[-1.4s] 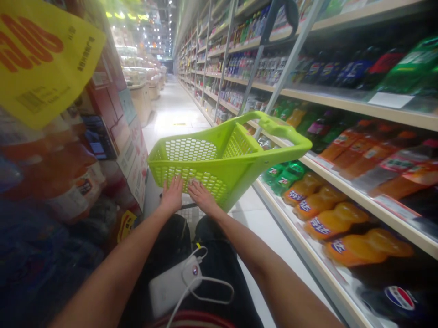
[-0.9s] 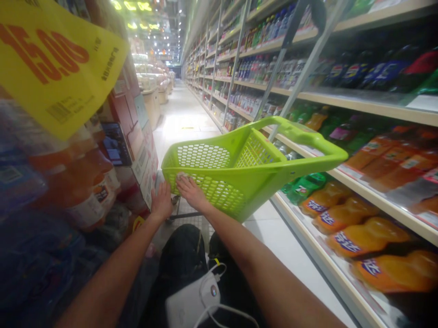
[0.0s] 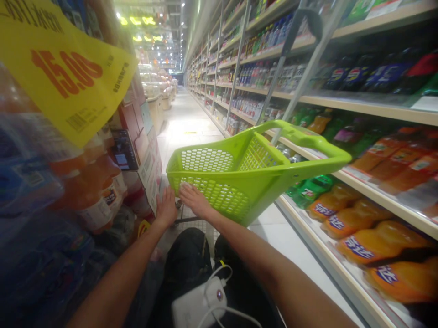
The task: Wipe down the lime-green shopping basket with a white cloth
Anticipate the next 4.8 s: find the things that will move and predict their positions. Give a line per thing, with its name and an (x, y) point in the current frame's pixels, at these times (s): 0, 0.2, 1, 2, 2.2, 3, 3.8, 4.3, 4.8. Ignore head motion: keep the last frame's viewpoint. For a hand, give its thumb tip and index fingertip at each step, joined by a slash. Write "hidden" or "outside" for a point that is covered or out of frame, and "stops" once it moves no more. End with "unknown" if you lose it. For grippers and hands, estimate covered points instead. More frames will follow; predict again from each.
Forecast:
lime-green shopping basket cart: (234, 173) (234, 171) (236, 171) (234, 169) (235, 169) (240, 176) (237, 176) (239, 177) (246, 176)
white cloth: (183, 186) (195, 173) (214, 183) (242, 184) (246, 193) (266, 165) (265, 164) (261, 168) (239, 174)
left hand: (173, 205)/(173, 190) (177, 204)/(176, 187) (201, 206)/(205, 186) (228, 213)/(236, 193) (230, 208)/(239, 187) (216, 199)/(215, 175) (200, 204)/(198, 180) (191, 205)/(189, 182) (197, 204)/(197, 183)
right hand: (184, 201)/(178, 196) (193, 188)/(187, 181) (214, 199)/(207, 193) (243, 201)/(235, 195) (248, 204)/(239, 198) (266, 178)/(256, 168) (267, 174)/(260, 165) (263, 180)/(256, 168) (241, 182)/(234, 173)

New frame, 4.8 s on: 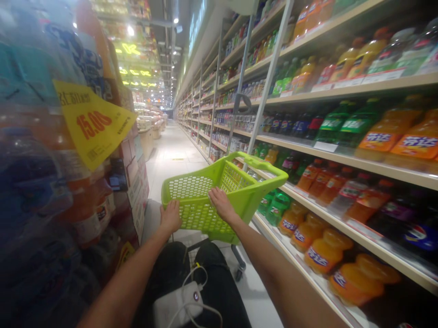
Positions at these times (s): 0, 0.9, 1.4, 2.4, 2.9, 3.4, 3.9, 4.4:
lime-green shopping basket cart: (216, 194) (210, 189) (210, 189) (203, 189) (204, 186) (200, 186) stops
white cloth: (211, 193) (187, 196) (201, 193) (204, 207) (206, 205) (207, 205) (188, 202) (174, 191)
left hand: (178, 218)/(178, 201) (179, 222)/(179, 203) (178, 224)/(181, 207) (186, 223)/(190, 206) (187, 222)/(189, 204) (182, 225)/(186, 205) (193, 204)/(194, 200) (172, 196)/(176, 190)
right hand: (213, 199)/(208, 193) (188, 205)/(183, 197) (202, 202)/(198, 194) (205, 213)/(200, 205) (209, 216)/(203, 207) (207, 214)/(201, 204) (195, 204)/(192, 205) (198, 212)/(195, 203)

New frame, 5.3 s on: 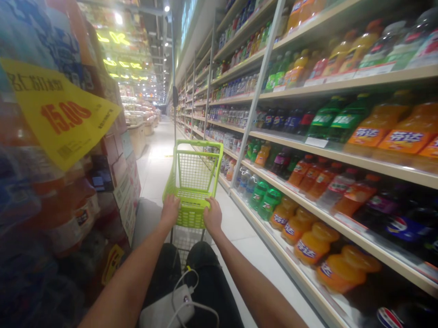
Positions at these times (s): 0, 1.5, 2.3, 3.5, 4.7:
lime-green shopping basket cart: (193, 184) (196, 182) (195, 183) (192, 183) (188, 174)
white cloth: (172, 197) hidden hidden (202, 202) (160, 195)
left hand: (173, 205)/(178, 198) (209, 211)/(214, 205) (199, 211)/(205, 204) (197, 212)/(204, 205) (163, 196)/(162, 191)
right hand: (208, 208)/(205, 199) (220, 212)/(220, 200) (219, 214)/(218, 201) (209, 215)/(206, 201) (196, 205)/(194, 194)

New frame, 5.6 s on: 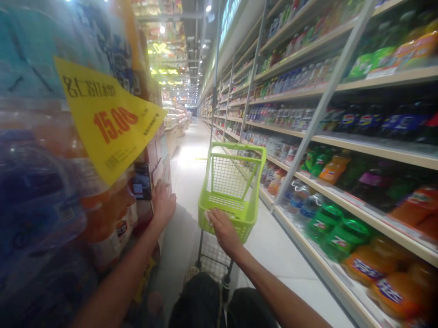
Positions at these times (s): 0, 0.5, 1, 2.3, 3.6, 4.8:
white cloth: (208, 217) (221, 223) (214, 224) (196, 219) (211, 214) (239, 225)
left hand: (173, 195)/(172, 186) (158, 183)/(154, 177) (177, 208)/(179, 197) unknown
right hand: (216, 224)/(207, 213) (229, 232)/(221, 220) (223, 235)/(213, 221) (202, 225)/(195, 216) (212, 231)/(205, 225) (240, 240)/(232, 229)

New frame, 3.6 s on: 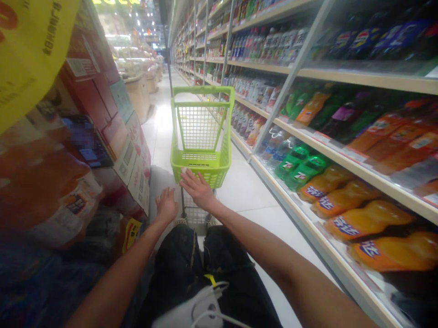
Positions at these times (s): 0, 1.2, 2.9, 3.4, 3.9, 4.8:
white cloth: (185, 173) (215, 179) (193, 185) (187, 180) (179, 178) (183, 175)
left hand: (173, 204)/(173, 190) (194, 200)/(200, 184) (227, 208)/(234, 196) (199, 189)/(199, 172) (215, 215)/(218, 207) (166, 198)/(167, 182)
right hand: (188, 189)/(180, 185) (216, 192)/(208, 183) (197, 197)/(188, 192) (194, 193)/(182, 187) (184, 191)/(175, 186) (188, 190)/(177, 185)

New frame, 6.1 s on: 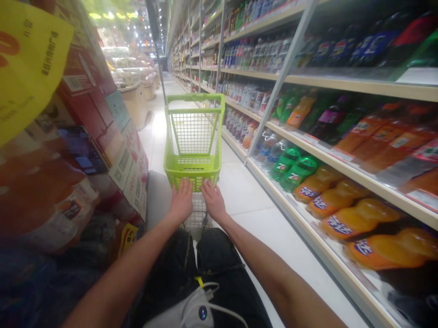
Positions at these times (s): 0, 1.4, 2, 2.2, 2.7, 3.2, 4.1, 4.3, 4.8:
lime-green shopping basket cart: (194, 147) (192, 149) (193, 151) (194, 155) (195, 157) (198, 159) (200, 162) stops
white cloth: (205, 183) (204, 167) (197, 171) (206, 175) (207, 178) (199, 181) (212, 183) (224, 183) (228, 182)
left hand: (188, 199)/(191, 182) (175, 196)/(179, 177) (180, 198)/(181, 178) (176, 201)/(180, 183) (179, 206)/(181, 186) (180, 211)/(182, 188) (180, 217)/(185, 192) (182, 219)/(187, 193) (181, 221)/(186, 195)
right hand: (207, 195)/(199, 187) (204, 177)/(198, 167) (200, 183)/(192, 174) (210, 189)/(200, 179) (211, 194)/(202, 181) (199, 196)/(190, 186) (214, 196)/(203, 186) (226, 196)/(216, 185) (229, 197)/(219, 184)

